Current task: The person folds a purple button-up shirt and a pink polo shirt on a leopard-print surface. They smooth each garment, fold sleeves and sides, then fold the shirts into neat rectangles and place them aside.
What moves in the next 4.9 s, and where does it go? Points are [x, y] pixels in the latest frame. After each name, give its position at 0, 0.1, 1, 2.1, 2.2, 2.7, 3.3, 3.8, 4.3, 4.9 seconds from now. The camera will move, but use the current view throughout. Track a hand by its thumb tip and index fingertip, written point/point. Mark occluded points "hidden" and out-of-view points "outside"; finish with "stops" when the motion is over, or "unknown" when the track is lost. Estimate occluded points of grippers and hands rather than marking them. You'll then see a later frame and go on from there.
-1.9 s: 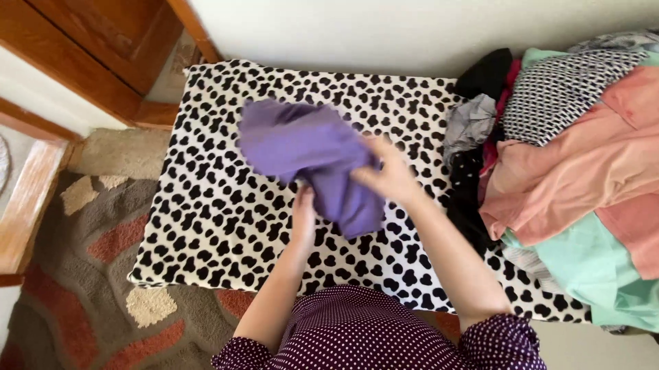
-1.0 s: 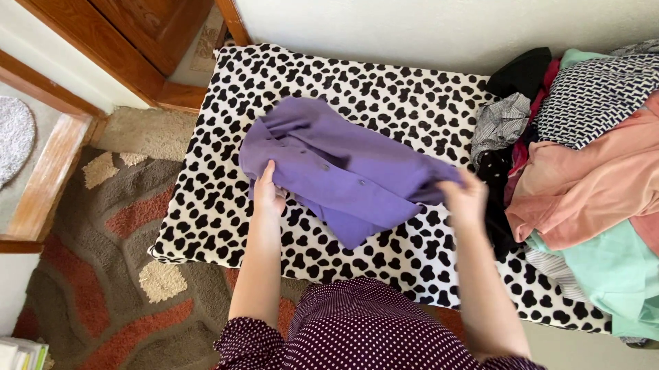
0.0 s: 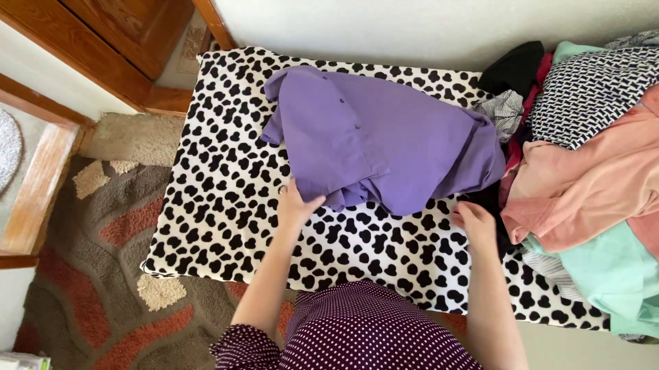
purple button-up shirt: [381, 139] [383, 136] [388, 174] [385, 187] [386, 152] [387, 154] [388, 157] [370, 182] [375, 180] [416, 173]
left hand: [326, 199]/[291, 176] [318, 194]/[300, 184] [250, 219]/[241, 221] [160, 213]/[173, 203] [170, 157]/[176, 146] unknown
right hand: [460, 204]/[458, 203] [451, 190]/[450, 193] [504, 178]/[514, 174] [646, 268]/[641, 234] [630, 180]/[624, 184] unknown

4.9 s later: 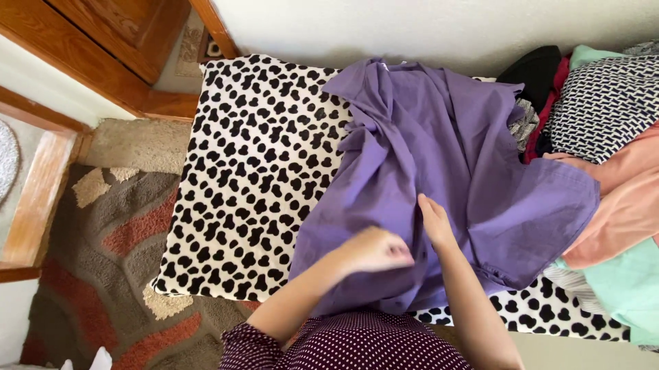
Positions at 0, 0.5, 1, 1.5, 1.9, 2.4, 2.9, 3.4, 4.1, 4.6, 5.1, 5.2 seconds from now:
purple button-up shirt: [432, 185] [435, 191] [423, 190] [419, 175] [414, 179] [418, 200] [410, 193] [402, 191] [392, 197] [381, 200] [384, 161] [380, 159]
left hand: [411, 264]/[410, 255] [343, 151]/[342, 144] [304, 120]/[304, 115] [319, 162]/[326, 149] [386, 286]/[384, 260] [321, 233]/[315, 223] [321, 252]/[316, 255] [275, 260]/[273, 260] [270, 289]/[256, 286] [283, 236]/[274, 235] [271, 244]/[265, 257] [266, 242]/[261, 257]
right hand: [422, 196]/[413, 203] [391, 128]/[389, 124] [413, 93]/[411, 92] [522, 175]/[554, 171] [548, 263]/[551, 272] [561, 285]/[567, 281] [525, 262]/[542, 259] [506, 259]/[515, 257] [528, 277]/[546, 262] [352, 143]/[354, 144] [297, 83]/[292, 85] [286, 59]/[286, 59]

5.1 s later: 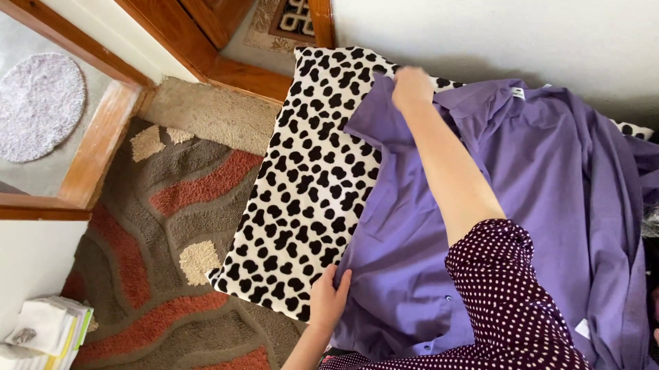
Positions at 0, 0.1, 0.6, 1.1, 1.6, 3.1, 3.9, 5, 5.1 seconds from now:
purple button-up shirt: [505, 211] [504, 208] [485, 210] [464, 216] [476, 221] [428, 204] [475, 220] [465, 232] [468, 236]
left hand: [348, 272]/[339, 284] [344, 269]/[335, 284] [334, 265]/[316, 266] [400, 312]/[389, 302] [404, 340]/[410, 334] [322, 311]/[309, 308] [308, 294]/[297, 296] [422, 354]/[411, 343] outside/[418, 355]
right hand: [406, 91]/[398, 92] [401, 60]/[400, 61] [360, 86]/[377, 63] [458, 113]/[474, 87] [487, 111]/[492, 131] [403, 74]/[398, 75] [427, 176]/[456, 154] [541, 355]/[545, 348] [570, 365]/[590, 356]

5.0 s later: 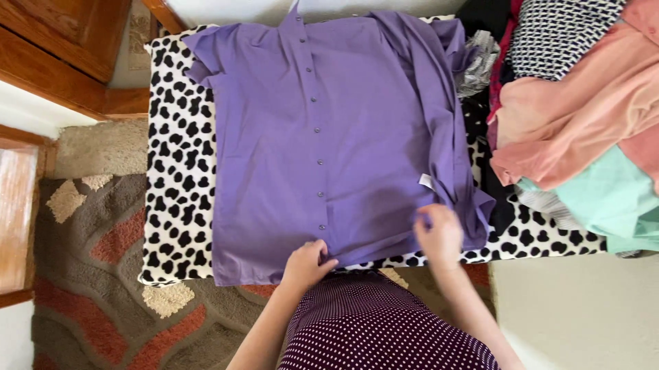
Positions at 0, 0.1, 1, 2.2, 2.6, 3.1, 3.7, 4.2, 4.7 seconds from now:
purple button-up shirt: [335, 149] [335, 150] [333, 154] [323, 131] [319, 127] [320, 135] [319, 145] [323, 150] [325, 159]
left hand: [336, 262]/[325, 257] [345, 272]/[332, 264] [343, 216]/[359, 224] [332, 236]/[319, 245] [329, 242]/[314, 250] [333, 251]/[316, 253] [327, 266]/[315, 273] [328, 262]/[309, 278] [245, 265]/[231, 267]
right hand: [420, 220]/[419, 213] [445, 219]/[453, 205] [391, 213]/[375, 177] outside [321, 9]/outside [311, 130]/[324, 102] [371, 263]/[374, 226] [457, 266]/[453, 268] [463, 259]/[466, 250]

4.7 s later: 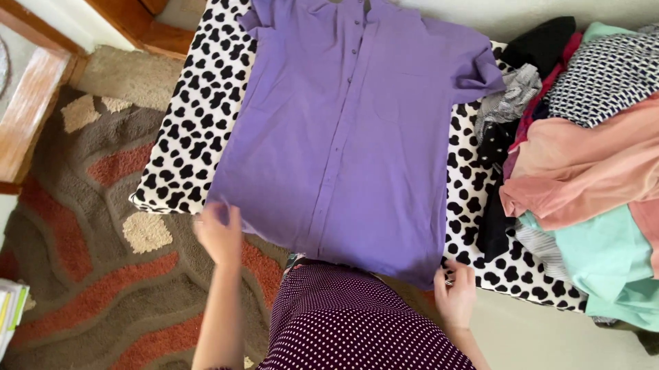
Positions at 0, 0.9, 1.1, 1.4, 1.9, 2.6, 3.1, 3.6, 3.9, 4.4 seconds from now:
purple button-up shirt: [342, 134] [344, 133] [344, 130] [345, 126] [352, 118] [354, 96] [358, 113] [359, 100] [360, 98] [356, 103]
left hand: [234, 208]/[220, 206] [201, 211]/[195, 223] [204, 207]/[197, 200] [278, 147]/[270, 132] [278, 70]/[265, 56] [230, 3]/outside [304, 7]/outside outside outside [363, 36]/[354, 29]
right hand: [441, 271]/[447, 263] [446, 268]/[450, 270] [450, 269]/[460, 263] [455, 181]/[457, 177] [474, 84]/[507, 66] [514, 62]/[529, 48] [435, 31]/[446, 26] [428, 16]/[436, 13] [434, 19]/[442, 14] [372, 34]/[387, 34]

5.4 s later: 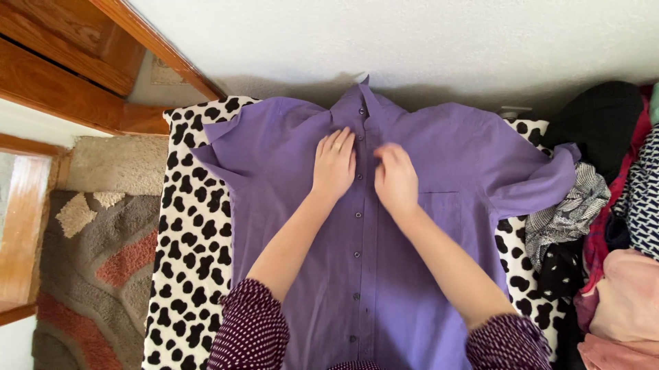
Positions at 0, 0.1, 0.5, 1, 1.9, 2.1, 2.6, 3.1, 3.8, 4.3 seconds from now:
purple button-up shirt: [366, 231] [365, 230] [367, 233] [368, 240] [367, 249] [370, 249] [369, 253] [370, 259] [364, 287] [370, 286]
left hand: [352, 150]/[354, 133] [353, 165]/[351, 141] [361, 143]/[353, 115] [330, 218]/[314, 194] [252, 190]/[239, 192] [241, 188]/[232, 193] [256, 239]/[235, 241] [235, 325]/[226, 325] outside [393, 273]/[391, 261]
right hand: [382, 164]/[375, 154] [383, 184]/[382, 168] [397, 145]/[417, 116] [408, 228]/[438, 201] [480, 199]/[503, 204] [505, 195]/[511, 213] [474, 260]/[496, 259] [503, 324]/[511, 329] outside [512, 236]/[520, 232]

